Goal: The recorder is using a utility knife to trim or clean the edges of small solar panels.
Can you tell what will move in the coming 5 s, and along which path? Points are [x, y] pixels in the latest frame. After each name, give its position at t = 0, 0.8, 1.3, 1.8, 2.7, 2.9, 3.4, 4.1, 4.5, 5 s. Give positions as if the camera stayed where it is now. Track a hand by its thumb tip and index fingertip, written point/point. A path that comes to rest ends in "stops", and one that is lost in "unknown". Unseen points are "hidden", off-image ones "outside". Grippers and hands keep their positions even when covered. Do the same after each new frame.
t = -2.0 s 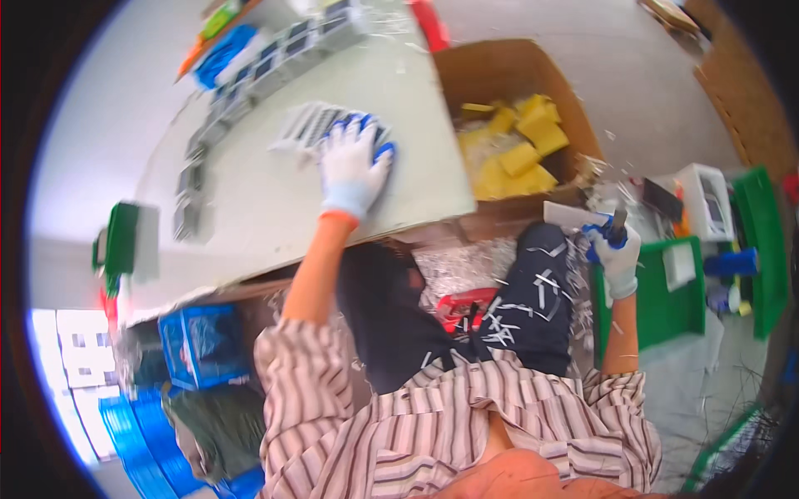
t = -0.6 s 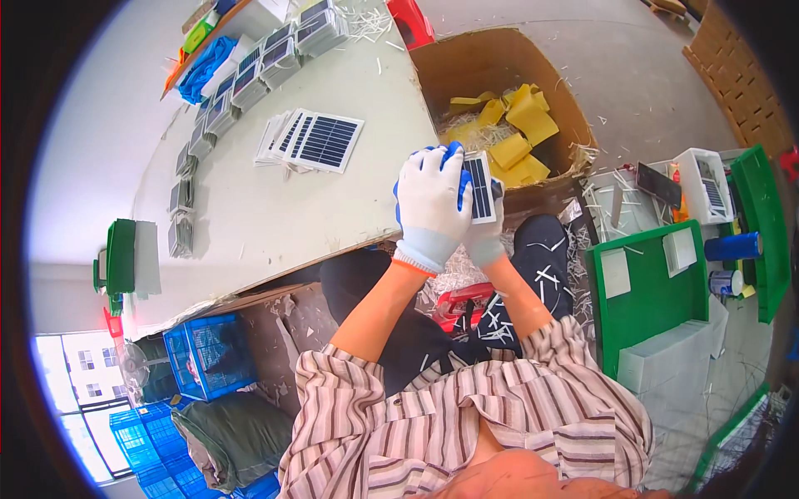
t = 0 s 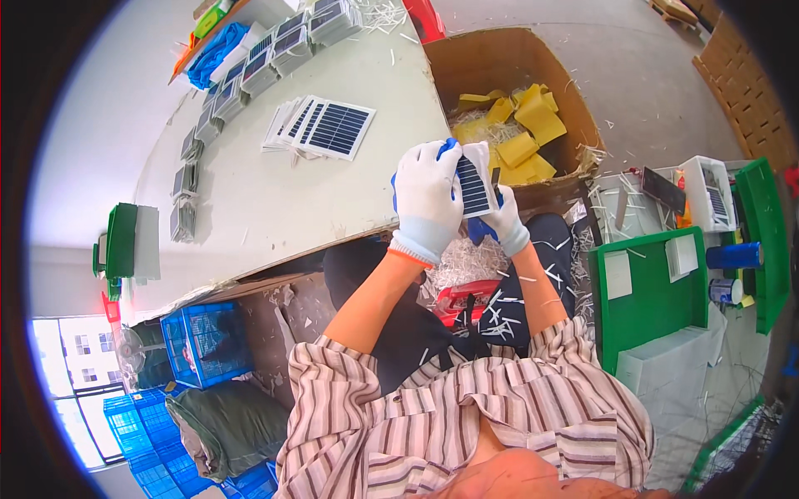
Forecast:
utility knife: [496, 187] [499, 196] [499, 208] [494, 168] [497, 187] [465, 255] [465, 137] [476, 241] [486, 238] [497, 234]
left hand: [449, 176]/[458, 147] [456, 174]/[470, 151] [460, 177]/[462, 148] [462, 182]/[468, 149] [460, 180]/[469, 150] [462, 177]/[470, 145] [469, 184]/[468, 147] [453, 173]/[458, 142] [466, 181]/[466, 149] [457, 177]/[463, 146]
right hand: [468, 202]/[467, 200] [464, 213]/[464, 208] [463, 213]/[478, 195] [472, 167]/[466, 164] [471, 196]/[471, 195] [451, 254]/[452, 248] [482, 160]/[462, 153] [447, 250]/[453, 240] [476, 156]/[468, 158] [483, 240]/[490, 240]

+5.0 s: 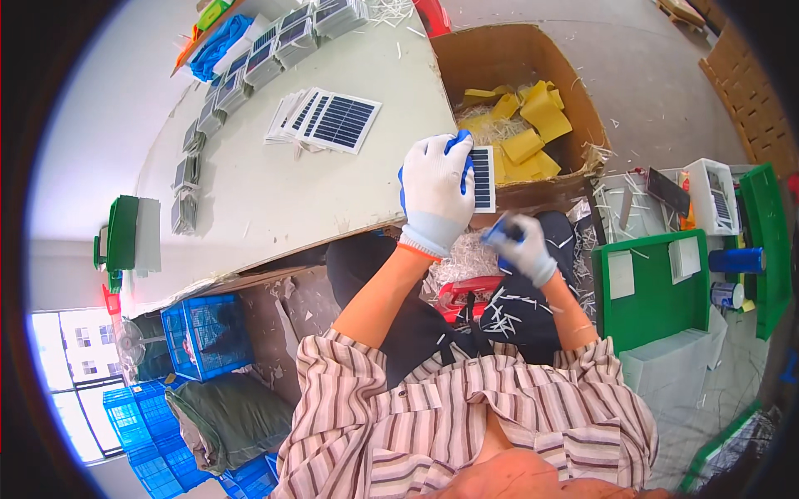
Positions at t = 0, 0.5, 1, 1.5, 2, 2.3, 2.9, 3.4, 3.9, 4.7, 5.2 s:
utility knife: [502, 230] [541, 217] [505, 191] [552, 217] [528, 266] [526, 265] [528, 254] [525, 265] [525, 252] [517, 269] [513, 272]
small solar panel: [467, 180] [466, 181] [469, 178] [461, 249] [457, 280] [455, 280] [460, 281] [459, 284] [456, 288] stops
left hand: [463, 172]/[468, 141] [467, 173]/[468, 140] [459, 170]/[467, 136] [461, 240]/[468, 219] [451, 268]/[468, 249] [448, 268]/[466, 250] [454, 262]/[474, 254] [453, 266]/[476, 261] [451, 273]/[473, 262] [450, 272]/[475, 266] [448, 274]/[474, 270]
right hand: [488, 236]/[495, 235] [513, 219]/[510, 209] [495, 196]/[494, 164] [531, 231]/[527, 211] [547, 270]/[532, 243] [546, 267]/[529, 239] [548, 260]/[535, 231] [547, 269]/[533, 242] [541, 264]/[527, 238] [531, 279]/[519, 254] [526, 281]/[516, 260]

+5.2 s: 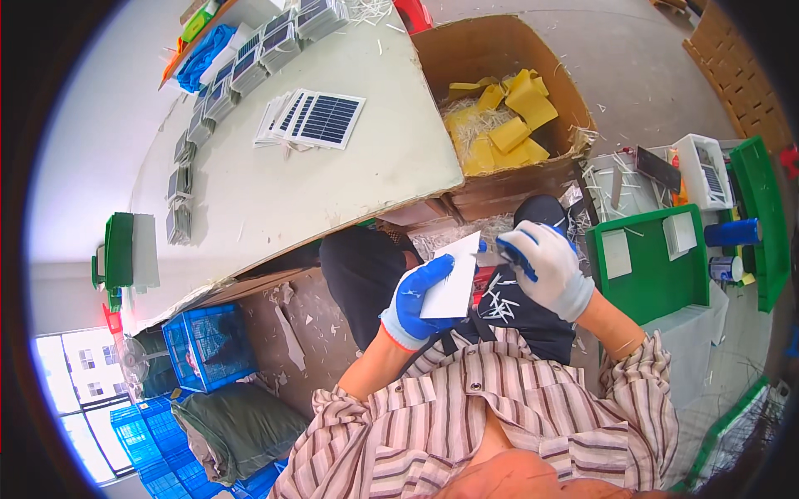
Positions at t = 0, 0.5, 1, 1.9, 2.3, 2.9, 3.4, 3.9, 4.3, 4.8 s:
utility knife: [506, 253] [513, 246] [525, 226] [515, 231] [519, 221] [509, 245] [527, 244] [570, 277] [661, 278] [617, 277]
small solar panel: [449, 277] [449, 278] [453, 273] [458, 277] [459, 276] [456, 276] [507, 313] [542, 335] [629, 255] [567, 267]
left hand: [440, 258]/[467, 255] [443, 260]/[464, 252] [450, 258]/[464, 246] [459, 268]/[462, 252] [459, 269]/[464, 251] [458, 271]/[460, 252] [507, 324]/[533, 328] [535, 333]/[567, 327] [516, 298]/[539, 268] [543, 270]/[552, 258]
right hand: [520, 261]/[507, 240] [530, 254]/[514, 230] [516, 237]/[509, 214] [495, 248]/[499, 241] [499, 226]/[508, 222] [491, 256]/[497, 244] [513, 254]/[500, 254] [559, 308]/[547, 288] [651, 264]/[650, 263] [595, 278]/[594, 270]

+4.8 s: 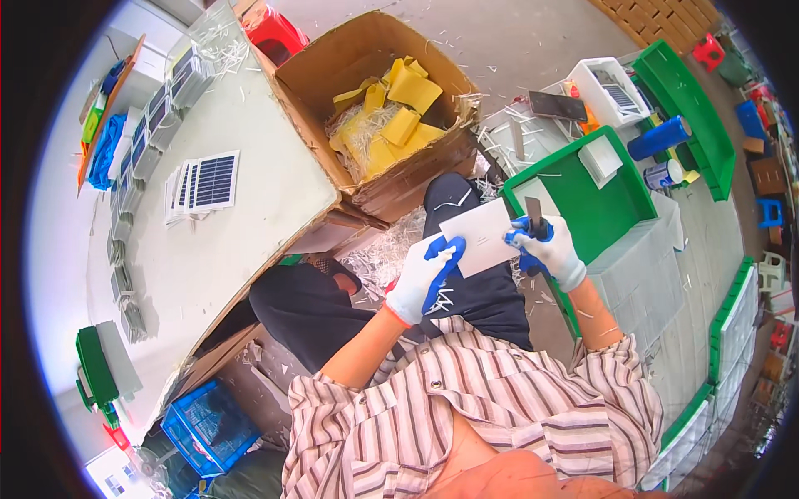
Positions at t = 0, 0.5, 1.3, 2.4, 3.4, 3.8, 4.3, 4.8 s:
utility knife: [537, 227] [576, 206] [433, 283] [364, 212] [360, 166] [379, 204] [379, 196] [334, 140]
small solar panel: [481, 237] [545, 209] [531, 202] stops
small solar panel: [213, 181] [213, 181] [213, 187] [319, 184] [323, 184] [333, 190] stops
left hand: [455, 250]/[463, 234] [440, 271]/[449, 255] [232, 196]/[196, 170] [307, 178]/[303, 148] [311, 181]/[306, 149] [308, 181]/[324, 151] [323, 183]/[319, 150] [329, 181]/[307, 144]
right hand: [513, 237]/[511, 229] [560, 204]/[560, 204] [424, 282]/[417, 290] [349, 232]/[348, 225] [345, 190]/[342, 191] [353, 230]/[351, 223] [366, 209]/[368, 189] [337, 155]/[322, 165]

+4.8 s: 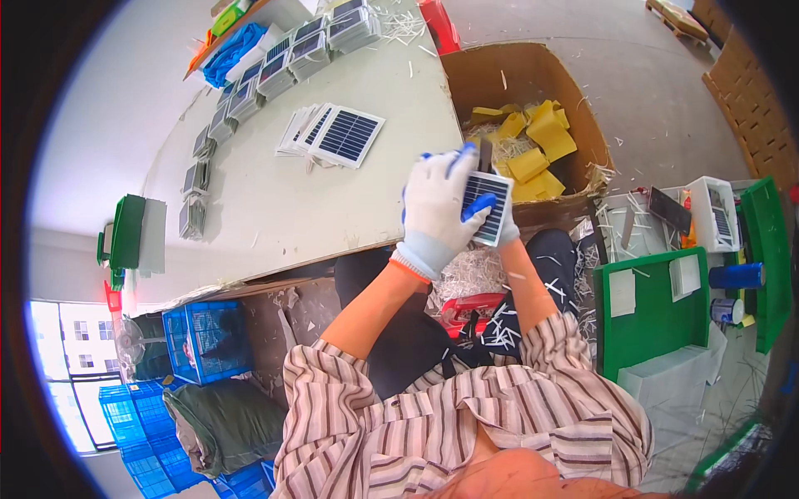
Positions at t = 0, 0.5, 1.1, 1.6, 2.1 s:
utility knife: [486, 157] [481, 272] [498, 210] [483, 272] [484, 145]
left hand: [480, 199]/[476, 155] [466, 191]/[478, 162] [455, 192]/[455, 157] [466, 191]/[491, 165] [473, 187]/[485, 159]
right hand: [483, 172]/[464, 174] [465, 281]/[471, 274] [473, 203]/[468, 193] [463, 288]/[465, 275] [476, 168]/[480, 149]

